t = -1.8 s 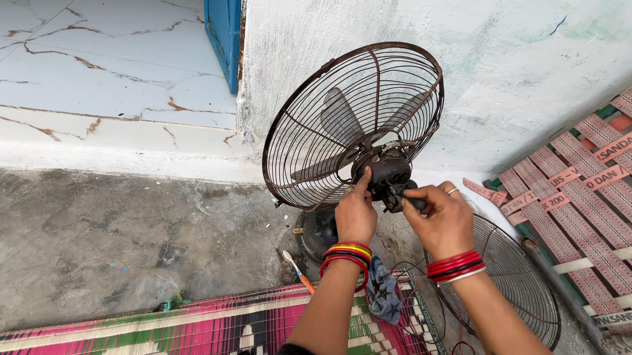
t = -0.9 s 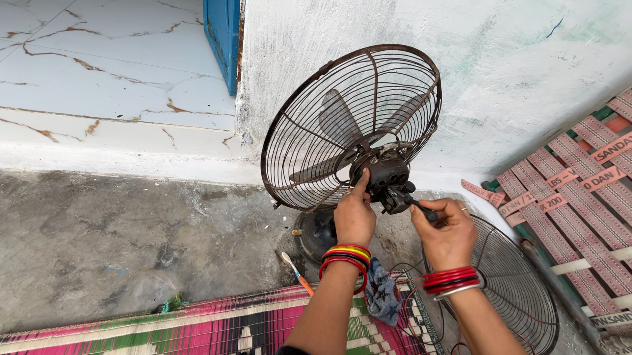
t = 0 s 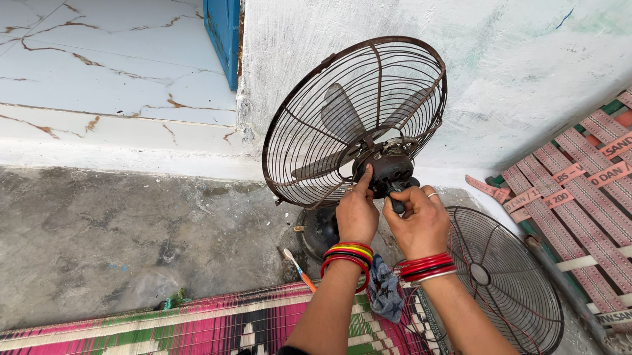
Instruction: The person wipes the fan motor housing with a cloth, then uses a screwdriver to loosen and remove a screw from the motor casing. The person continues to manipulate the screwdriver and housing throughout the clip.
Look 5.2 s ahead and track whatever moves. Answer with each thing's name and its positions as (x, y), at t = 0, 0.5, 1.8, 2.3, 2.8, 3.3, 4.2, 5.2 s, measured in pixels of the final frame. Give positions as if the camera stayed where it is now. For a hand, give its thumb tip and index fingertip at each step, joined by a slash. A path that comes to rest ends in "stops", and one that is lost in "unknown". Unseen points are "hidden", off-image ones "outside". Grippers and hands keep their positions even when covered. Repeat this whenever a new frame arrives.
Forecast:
black-handled screwdriver: (395, 202) (409, 215) (387, 209) (416, 213) (406, 215) (413, 192) (417, 193) (432, 167)
left hand: (367, 200)/(369, 167) (367, 200)/(369, 168) (369, 198)/(369, 165) (366, 200)/(368, 167) (364, 199)/(367, 167) (363, 201)/(366, 165) (365, 189)/(352, 157) (411, 179)/(382, 137)
right hand: (388, 200)/(397, 197) (402, 217)/(411, 215) (379, 207)/(389, 204) (421, 223)/(427, 223) (398, 215)/(406, 215) (429, 197)/(431, 198) (416, 195)/(422, 193) (435, 171)/(438, 168)

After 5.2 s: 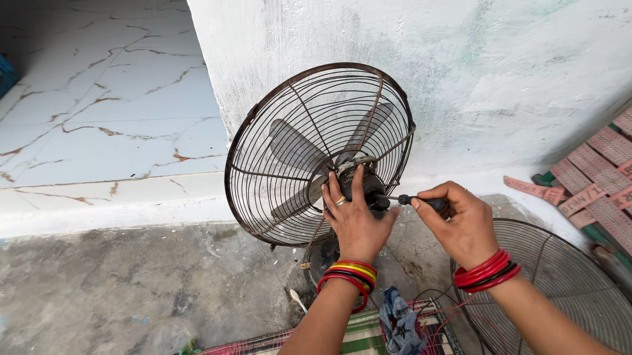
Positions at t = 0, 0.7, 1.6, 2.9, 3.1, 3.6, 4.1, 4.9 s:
black-handled screwdriver: (413, 200) (413, 214) (391, 222) (381, 241) (393, 241) (400, 227) (390, 221) (389, 240)
rusty black table fan: (336, 170) (361, 170) stops
left hand: (396, 214)/(354, 170) (377, 245)/(360, 192) (377, 245)/(340, 184) (372, 246)/(335, 185) (375, 244)/(335, 184) stops
right hand: (417, 205)/(421, 201) (416, 220)/(418, 210) (404, 230)/(394, 220) (400, 271)/(386, 257) (414, 264)/(405, 253) (419, 244)/(405, 226) (422, 237)/(395, 221) (402, 264)/(389, 249)

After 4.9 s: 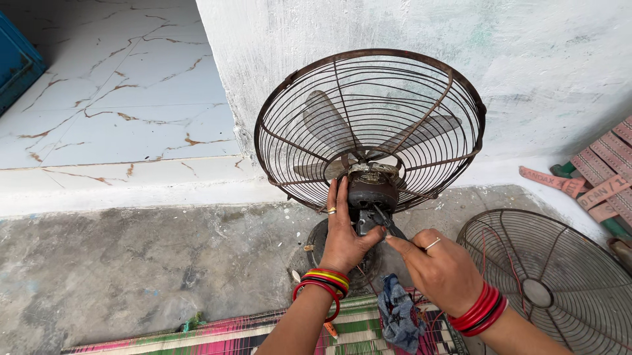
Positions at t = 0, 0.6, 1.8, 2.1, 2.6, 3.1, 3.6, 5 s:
black-handled screwdriver: (393, 229) (427, 220) (436, 200) (418, 220) (416, 224) (409, 223) (413, 219) (417, 220)
right hand: (405, 253)/(392, 237) (435, 239)/(427, 219) (461, 197)/(450, 194) (423, 230)/(419, 216) (430, 238)/(425, 223) (428, 234)/(416, 225) (428, 232)/(419, 218) (442, 229)/(434, 220)

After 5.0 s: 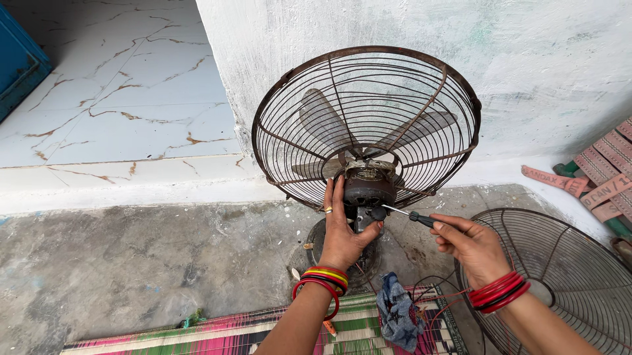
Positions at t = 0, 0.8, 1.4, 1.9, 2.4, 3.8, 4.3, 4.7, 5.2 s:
black-handled screwdriver: (416, 217) (407, 220) (416, 211) (406, 213) (407, 213) (406, 214) (403, 214) stops
right hand: (441, 226)/(433, 218) (430, 232)/(418, 224) (433, 220)/(425, 209) (428, 222)/(417, 215) (426, 224)/(417, 215) (426, 224)/(414, 210) (424, 225)/(412, 213) (421, 225)/(407, 217) (420, 225)/(405, 216)

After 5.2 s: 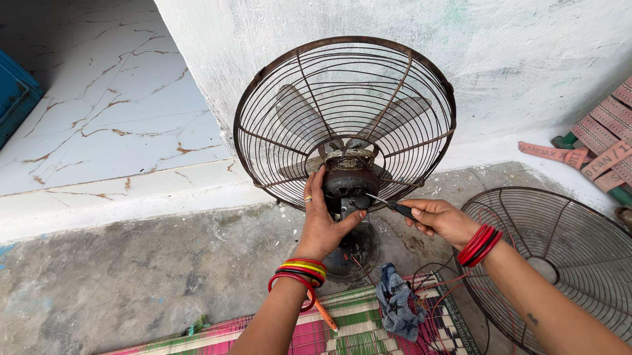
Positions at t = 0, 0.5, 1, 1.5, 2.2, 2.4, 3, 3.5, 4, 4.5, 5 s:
black-handled screwdriver: (394, 206) (394, 203) (392, 204) (391, 206) (392, 208) (391, 207) (391, 205) (394, 196) (394, 202) (406, 195) (379, 204)
rusty black table fan: (347, 149) (350, 152) (354, 155) (357, 156) (366, 156) (364, 155) (359, 154) (356, 156) (357, 154) (349, 155) (344, 156)
left hand: (365, 216)/(321, 166) (363, 216)/(323, 166) (362, 217)/(323, 166) (360, 215)/(323, 165) (358, 205)/(351, 204) (357, 201)/(348, 203) (320, 197)/(317, 196) (351, 214)/(327, 199) (354, 217)/(328, 194) stops
right hand: (412, 212)/(397, 204) (411, 211)/(398, 200) (411, 208)/(397, 201) (410, 208)/(393, 204) (408, 210)/(392, 208) (409, 210)/(391, 208) (410, 210)/(393, 204) (423, 204)/(402, 190) (413, 206)/(397, 201) (425, 204)/(419, 188) (388, 221)/(387, 204)

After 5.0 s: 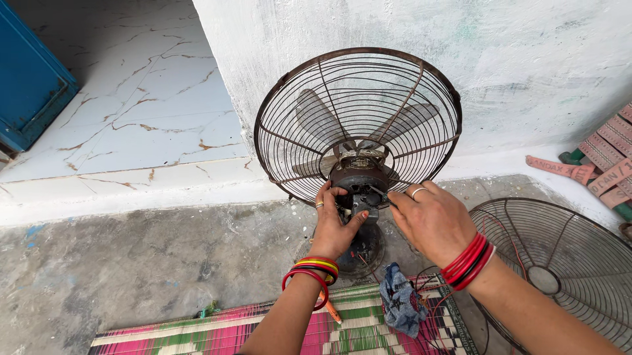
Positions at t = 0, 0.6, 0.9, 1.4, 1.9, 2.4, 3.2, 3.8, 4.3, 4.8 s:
black-handled screwdriver: (387, 196) (385, 189) (403, 184) (398, 183) (390, 179) (392, 180) (403, 173) (365, 188) (330, 194) (328, 195)
left hand: (366, 214)/(342, 191) (366, 215)/(342, 192) (366, 216)/(343, 193) (369, 211)/(344, 192) (374, 212)/(353, 195) (372, 213)/(362, 196) (356, 202)/(355, 201) (303, 197)/(312, 192) (255, 201)/(263, 199) (264, 214)/(249, 194)
right hand: (394, 212)/(394, 196) (391, 194)/(393, 184) (421, 178)/(414, 172) (408, 187)/(405, 176) (401, 174)/(397, 169) (405, 173)/(402, 167) (419, 170)/(412, 163) (377, 185)/(373, 178) (343, 190)/(340, 184) (338, 192)/(334, 183)

